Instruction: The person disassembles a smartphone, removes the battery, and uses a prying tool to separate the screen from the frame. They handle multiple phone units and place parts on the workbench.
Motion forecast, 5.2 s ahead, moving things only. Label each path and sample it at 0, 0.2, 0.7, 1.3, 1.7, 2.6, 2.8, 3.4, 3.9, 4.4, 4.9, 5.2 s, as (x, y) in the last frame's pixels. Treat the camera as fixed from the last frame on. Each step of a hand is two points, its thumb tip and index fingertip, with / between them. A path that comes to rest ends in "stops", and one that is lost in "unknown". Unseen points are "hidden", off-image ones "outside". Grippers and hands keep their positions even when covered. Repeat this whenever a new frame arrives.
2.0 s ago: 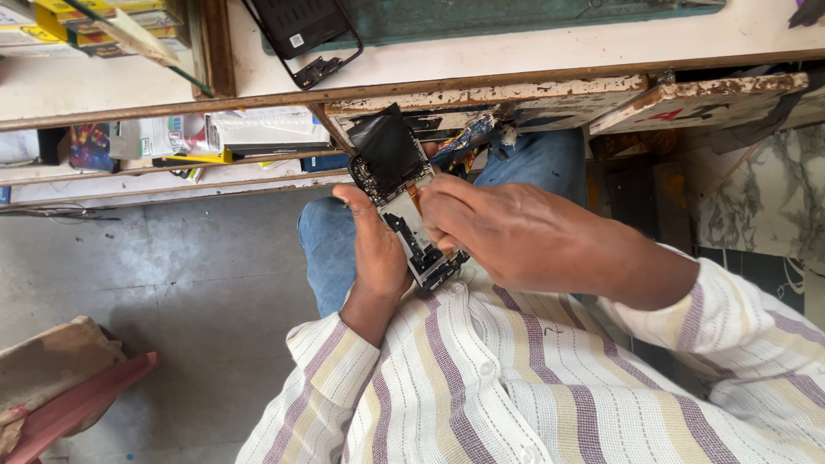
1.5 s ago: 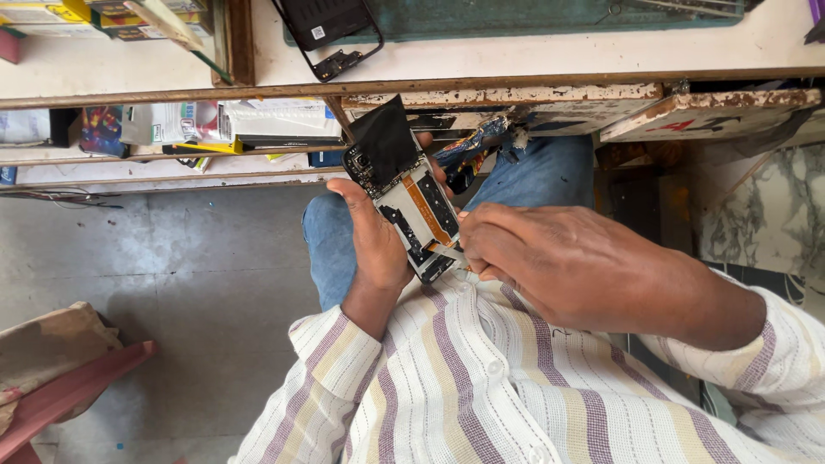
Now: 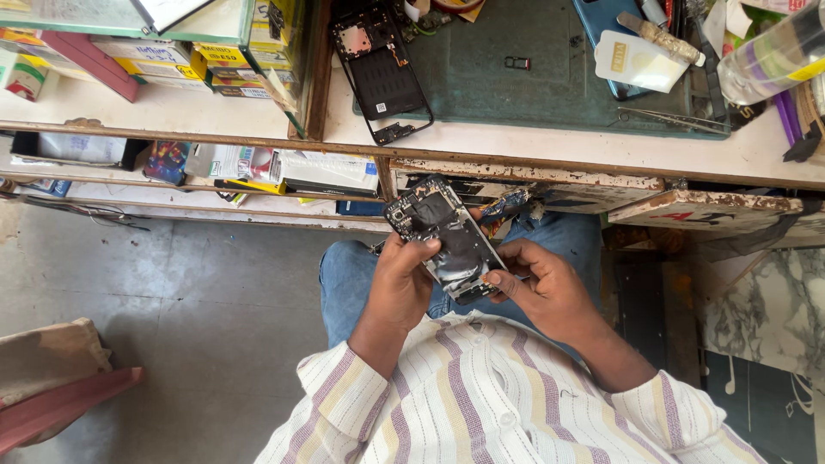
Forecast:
opened black smartphone: (446, 240) (444, 236) (447, 238) (430, 245) (396, 269) (414, 274) (404, 275) (411, 277) (410, 279) (435, 254) (447, 256) (454, 256)
thin metal tool with black cord: hidden hidden hidden hidden hidden hidden hidden hidden (641, 289) (819, 446) (761, 392) (729, 361)
metal tweezers: (670, 121) (670, 121) (670, 121) (670, 121) (670, 121) (702, 74) (703, 97) stops
left hand: (432, 237)/(444, 211) (434, 232)/(443, 208) (435, 261)/(442, 205) (386, 206)/(432, 198) (350, 220)/(414, 209) (373, 222)/(429, 197) (360, 225)/(415, 198) (374, 226)/(435, 207) (373, 225)/(438, 218) (401, 199)/(479, 193) (410, 195)/(486, 192) (414, 196)/(491, 196)
right hand: (491, 276)/(489, 265) (496, 275)/(488, 262) (502, 269)/(489, 248) (461, 304)/(468, 264) (585, 181)/(590, 163) (697, 97)/(713, 91) (672, 134)/(686, 151) (558, 196)/(568, 185) (643, 241)/(630, 253) (758, 459)/(744, 439) outside/(685, 458) (717, 444)/(706, 415)

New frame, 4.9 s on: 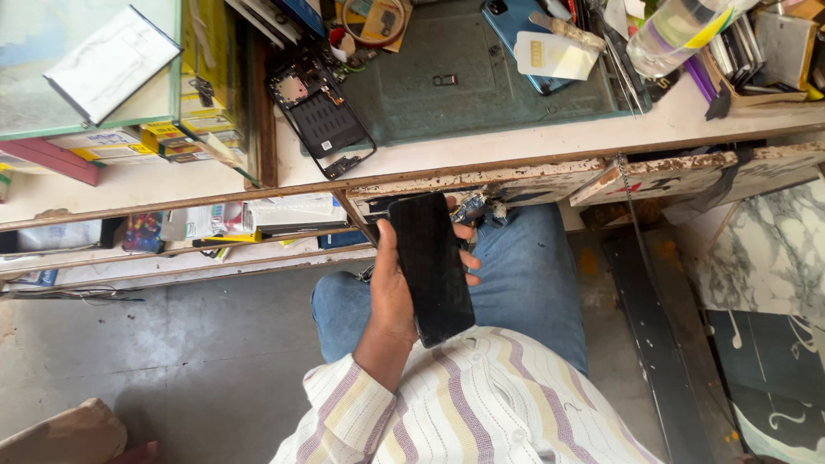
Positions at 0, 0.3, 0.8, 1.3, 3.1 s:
opened black smartphone: (432, 269) (437, 269) (451, 277) (443, 269) (423, 95)
thin metal tool with black cord: (757, 340) (720, 316) (663, 281) (566, 266) (593, 267)
left hand: (376, 220)/(449, 202) (381, 220)/(455, 205) (396, 229)/(469, 214) (397, 223)/(460, 219) unknown
right hand: (723, 443)/(706, 421) (731, 400)/(715, 374) (671, 267)/(666, 232) (566, 264)/(560, 244) (605, 260)/(606, 244)

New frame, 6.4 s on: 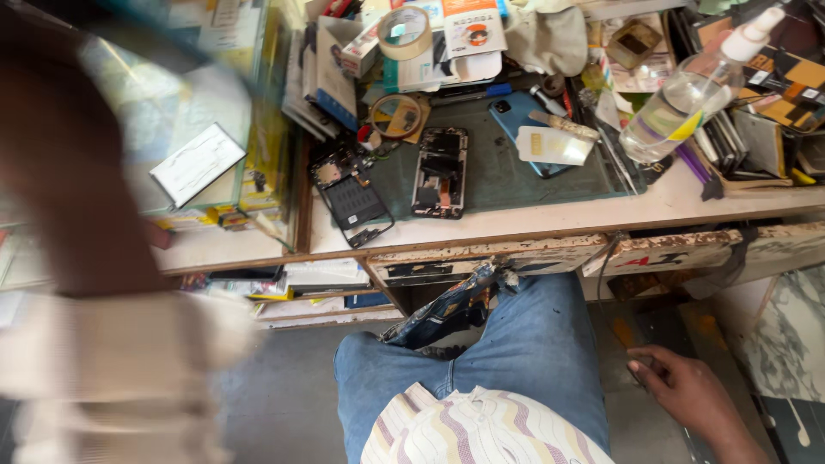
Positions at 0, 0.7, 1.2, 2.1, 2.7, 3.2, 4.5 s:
teal smartphone: hidden (458, 303) (539, 334) (570, 326) (569, 327) (568, 330) (598, 346)
thin metal tool with black cord: (634, 370) (652, 366) hidden hidden hidden hidden hidden
right hand: (625, 361)/(630, 349) (640, 362)/(641, 344) (593, 345)/(541, 329) (622, 321)/(556, 306) (618, 315)/(550, 298) (619, 317)/(547, 301) (646, 328)/(563, 327)

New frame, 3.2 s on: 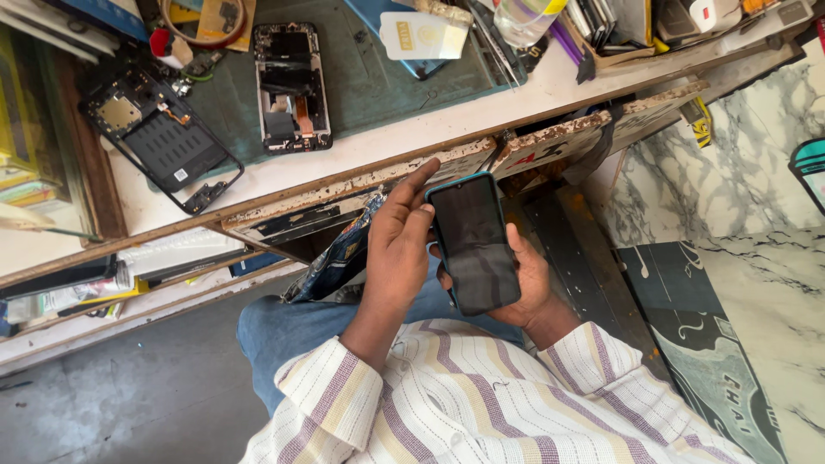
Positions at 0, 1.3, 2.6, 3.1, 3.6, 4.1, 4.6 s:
teal smartphone: (473, 245) (503, 254) (224, 285) (31, 371) (4, 301) outside outside
thin metal tool with black cord: hidden hidden (475, 276) (471, 253) (474, 235) (488, 233) (486, 241)
left hand: (425, 208)/(437, 164) (471, 243)/(482, 221) (249, 306)/(249, 285) (16, 388)/outside outside outside outside
right hand: (517, 221)/(449, 220) (541, 225)/(468, 244) (478, 252)/(455, 244) (477, 236)/(460, 228) (491, 224)/(477, 218) stops

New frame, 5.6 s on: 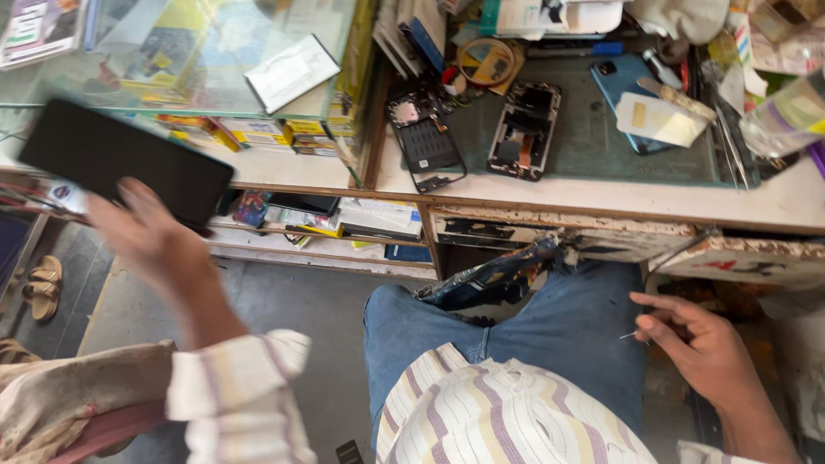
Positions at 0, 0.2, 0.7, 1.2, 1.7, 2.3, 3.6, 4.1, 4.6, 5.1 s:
opened black smartphone: (525, 130) (525, 130) (525, 130) (525, 130) (525, 130) (519, 131) (468, 231) (495, 317) (508, 324) (520, 328)
teal smartphone: (126, 162) (130, 77) (178, 50) hidden hidden (210, 85) hidden hidden hidden hidden
thin metal tool with black cord: (632, 334) (639, 337) (663, 368) (678, 354) (685, 354) (685, 355) (675, 330) (664, 321) (649, 321) (621, 294)
left hand: (124, 172)/(84, 169) (83, 52)/(122, 56) (182, 34)/(194, 48) (274, 56)/(254, 45) (490, 154)/(478, 141) (525, 135)/(523, 118) (471, 204)/(478, 157) (476, 272)/(526, 274) (486, 280)/(544, 279) (502, 262)/(561, 271)
right hand: (640, 325)/(632, 298) (629, 347)/(634, 306) (680, 372)/(679, 341) (681, 348)/(678, 326) (678, 357)/(689, 332) (676, 356)/(686, 335) (710, 350)/(698, 343) (681, 322)/(681, 306) (640, 330)/(650, 307) (625, 300)/(629, 291)

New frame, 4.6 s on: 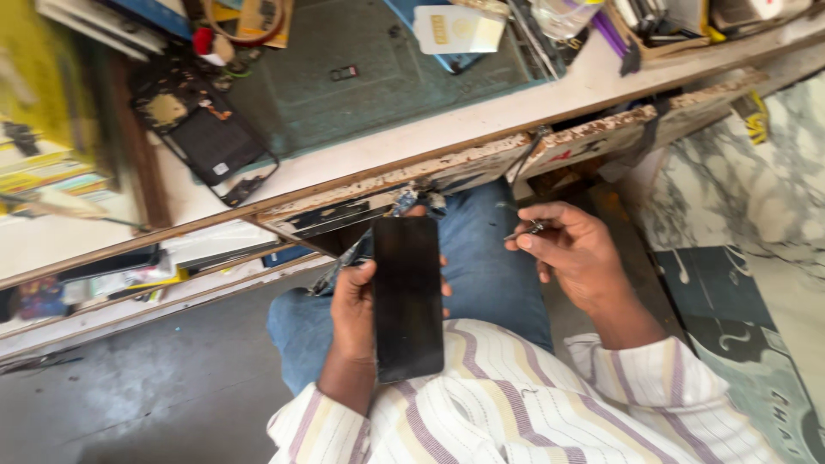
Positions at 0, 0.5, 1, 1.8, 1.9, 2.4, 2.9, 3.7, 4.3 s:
opened black smartphone: (407, 298) (420, 295) (421, 280) (431, 321) (431, 322) (435, 327) (440, 340) (437, 339) (441, 321)
thin metal tool with black cord: (528, 231) (496, 221) (488, 222) (456, 244) (456, 245) (459, 250) (491, 260) (471, 265) (491, 248)
left hand: (367, 264)/(425, 234) (376, 237)/(437, 220) (377, 228)/(430, 210) (418, 260)/(466, 262) (419, 263)/(466, 265) (427, 267)/(471, 270) (445, 278)/(478, 310) (445, 290)/(472, 257) (443, 258)/(483, 294)
right hand: (524, 242)/(524, 218) (501, 225)/(501, 216) (487, 230)/(485, 215) (472, 250)/(463, 237) (471, 249)/(464, 237) (478, 253)/(466, 240) (495, 254)/(485, 254) (482, 260)/(473, 251) (488, 241)/(477, 240)

